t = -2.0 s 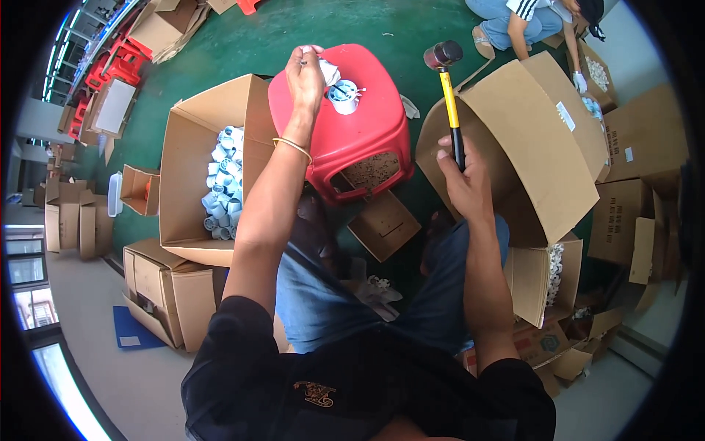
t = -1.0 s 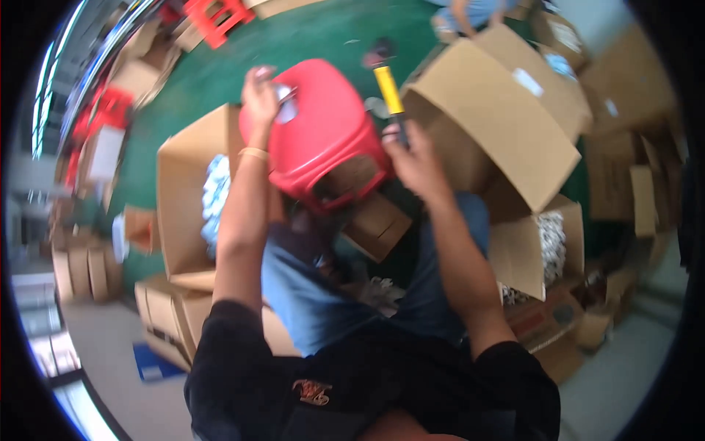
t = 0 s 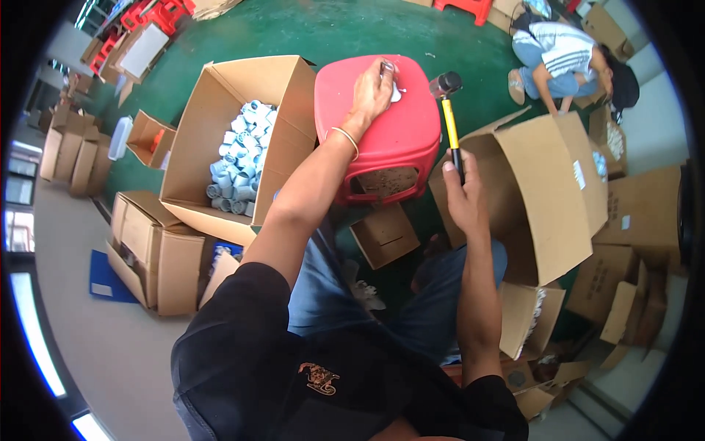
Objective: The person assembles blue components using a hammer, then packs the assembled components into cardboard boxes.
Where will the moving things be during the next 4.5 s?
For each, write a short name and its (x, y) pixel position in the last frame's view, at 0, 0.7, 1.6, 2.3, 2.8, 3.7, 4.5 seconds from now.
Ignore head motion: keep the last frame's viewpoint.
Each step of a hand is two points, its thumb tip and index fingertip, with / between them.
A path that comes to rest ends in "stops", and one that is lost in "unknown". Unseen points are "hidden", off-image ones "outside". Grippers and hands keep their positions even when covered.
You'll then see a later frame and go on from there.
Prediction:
mallet with yellow and black handle: (451, 125) (455, 55) (457, 62) (494, 16) (446, 46) (429, 138) (417, 126)
metal punch wrapped in white cloth: (389, 75) (406, 79) (407, 79) (399, 78) (400, 77) (279, 65) (339, 135)
light blue plastic socket: (394, 93) (394, 93) (394, 93) (394, 93) (394, 93) (308, 62) (319, 177)
left hand: (389, 69)/(393, 73) (406, 78)/(407, 79) (404, 71)/(407, 74) (393, 79)/(396, 79) (393, 77)/(398, 76) (281, 54)/(277, 47) (333, 109)/(348, 116)
right hand: (454, 162)/(452, 150) (467, 109)/(467, 77) (471, 111)/(473, 79) (492, 75)/(496, 30) (464, 103)/(463, 64) (441, 180)/(442, 152) (407, 157)/(412, 126)

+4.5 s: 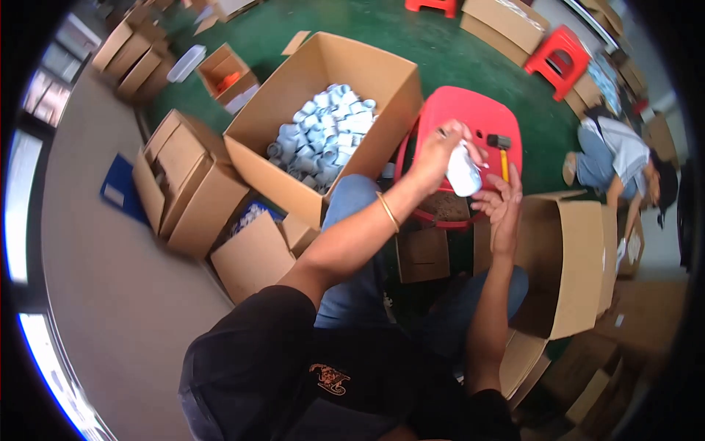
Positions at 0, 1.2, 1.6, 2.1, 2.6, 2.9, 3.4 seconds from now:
metal punch wrapped in white cloth: (454, 149) (488, 202) (488, 210) (464, 209) (410, 177) (415, 167) (374, 154)
light blue plastic socket: (466, 176) (453, 241) (460, 247) (453, 245) (432, 217) (440, 215) (477, 261)
left hand: (458, 125)/(468, 137) (477, 168)/(485, 175) (491, 163)/(496, 170) (478, 170)/(473, 195) (433, 138)/(422, 148) (431, 132)/(422, 137) (363, 116)/(370, 111)
right hand: (500, 191)/(505, 167) (460, 233)/(477, 216) (483, 240)/(478, 229) (470, 243)/(467, 221) (407, 217)/(422, 204) (418, 209)/(434, 199) (465, 258)/(483, 245)

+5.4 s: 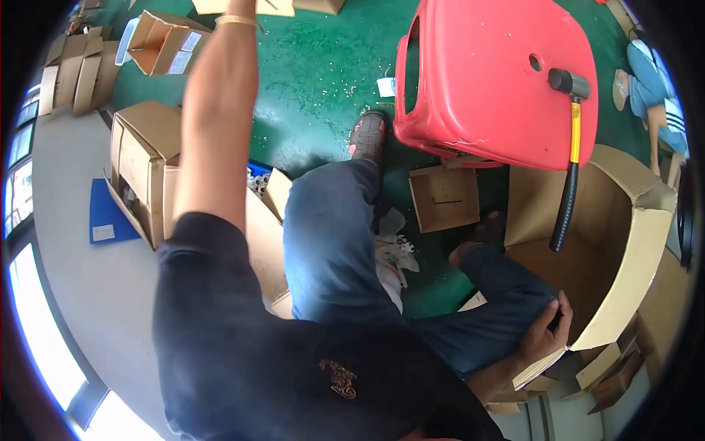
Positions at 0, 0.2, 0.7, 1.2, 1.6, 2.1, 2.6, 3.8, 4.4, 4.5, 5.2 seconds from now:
metal punch wrapped in white cloth: hidden hidden (352, 93) (312, 113) (307, 144) outside (433, 142) (432, 185) (368, 157) (370, 132) (233, 40)
light blue plastic socket: (387, 87) (387, 87) (362, 76) (274, 138) (237, 224) hidden hidden hidden hidden hidden hidden
large cardboard box of blue sockets: (264, 6) outside outside outside stops
left hand: outside (340, 57)/(327, 63) (361, 73)/(349, 80) (288, 74)/(323, 72) (267, 113)/(302, 106) unknown
right hand: (555, 299)/(560, 288) (557, 291)/(561, 280) (555, 296)/(558, 286) (553, 297)/(559, 285) (546, 306)/(553, 295) (549, 301)/(555, 290) (553, 299)/(560, 291) (555, 275)/(566, 261) (593, 148)/(606, 98) (551, 135)/(557, 73) (300, 103)/(306, 76)

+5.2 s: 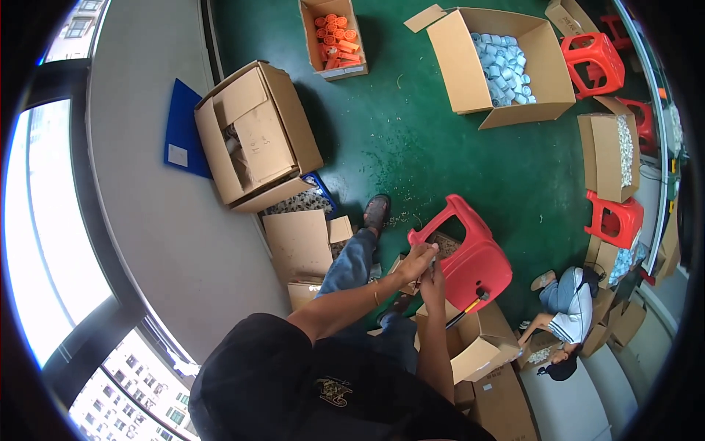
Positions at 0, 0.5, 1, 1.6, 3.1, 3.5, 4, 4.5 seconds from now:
metal punch wrapped in white cloth: (434, 254) (428, 262) (473, 296) (484, 270) (489, 281) stops
stained flat cardboard sheet: (297, 245) (297, 245) (297, 245) (297, 245) (299, 240) (290, 241) (280, 264) (277, 272)
left hand: (434, 246)/(435, 254) (425, 260)/(419, 247) (297, 258)/(298, 256) (272, 295)/(274, 293) (330, 252)/(321, 235) (314, 237)/(313, 221) (299, 279)/(286, 266) (304, 284)/(292, 277)
right hand: (425, 268)/(428, 253) (427, 278)/(429, 264) (465, 301)/(472, 292) (475, 273)/(482, 273) (451, 302)/(457, 286) (434, 328)/(441, 318) (433, 312)/(438, 301) (444, 316)/(446, 303)

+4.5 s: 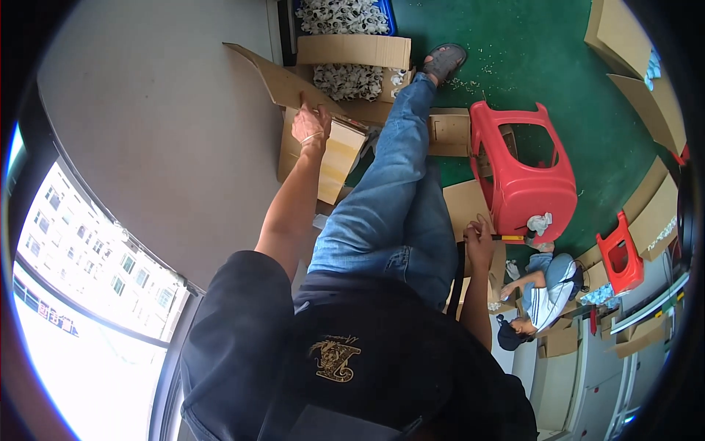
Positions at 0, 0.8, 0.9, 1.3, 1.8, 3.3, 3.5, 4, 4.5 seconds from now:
stained flat cardboard sheet: (284, 83) (288, 122) (288, 121) (287, 133) (308, 123) (531, 57) (608, 135) (611, 180) (592, 198)
left hand: (317, 110)/(303, 96) (318, 182)/(308, 168) (317, 188)/(306, 173) (315, 193)/(306, 178) (319, 191)/(311, 173) (412, 135)/(439, 116) (531, 165)/(551, 161) (637, 247)/(650, 240) unknown
right hand: (472, 229)/(479, 215) (408, 75)/(404, 50) (406, 78)/(401, 58) (411, 71)/(399, 51) (408, 69)/(397, 41) (423, 156)/(492, 123) (488, 123)/(542, 119) (576, 206)/(578, 201) (568, 206)/(564, 201)

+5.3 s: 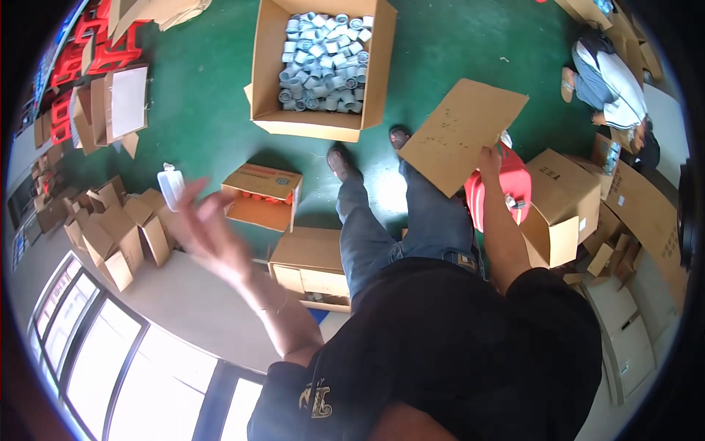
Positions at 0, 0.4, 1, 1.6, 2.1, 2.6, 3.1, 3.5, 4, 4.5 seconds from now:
large cardboard box of blue sockets: (323, 64) (323, 64) (319, 59) (350, 20) outside stops
stained flat cardboard sheet: (463, 135) (462, 153) (401, 220) (395, 228) (401, 218) (392, 187) (382, 124) (357, 78) (358, 112) (355, 133)
left hand: (217, 217)/(211, 191) (303, 169)/(304, 162) (288, 120)/(293, 125) (323, 62)/(332, 64) (353, 70)/(357, 66) (324, 107)/(326, 102) (356, 30)/(348, 39) (372, 37)/(366, 43) (368, 77)/(366, 75) (346, 94)/(345, 94)
right hand: (487, 148)/(486, 149) (474, 180)/(473, 179) (396, 260)/(394, 260) (382, 265)/(381, 263) (383, 249)/(385, 246) (350, 212)/(355, 207) (337, 155)/(335, 147) (268, 145)/(268, 142) (182, 134)/(186, 134) (217, 187)/(225, 193)

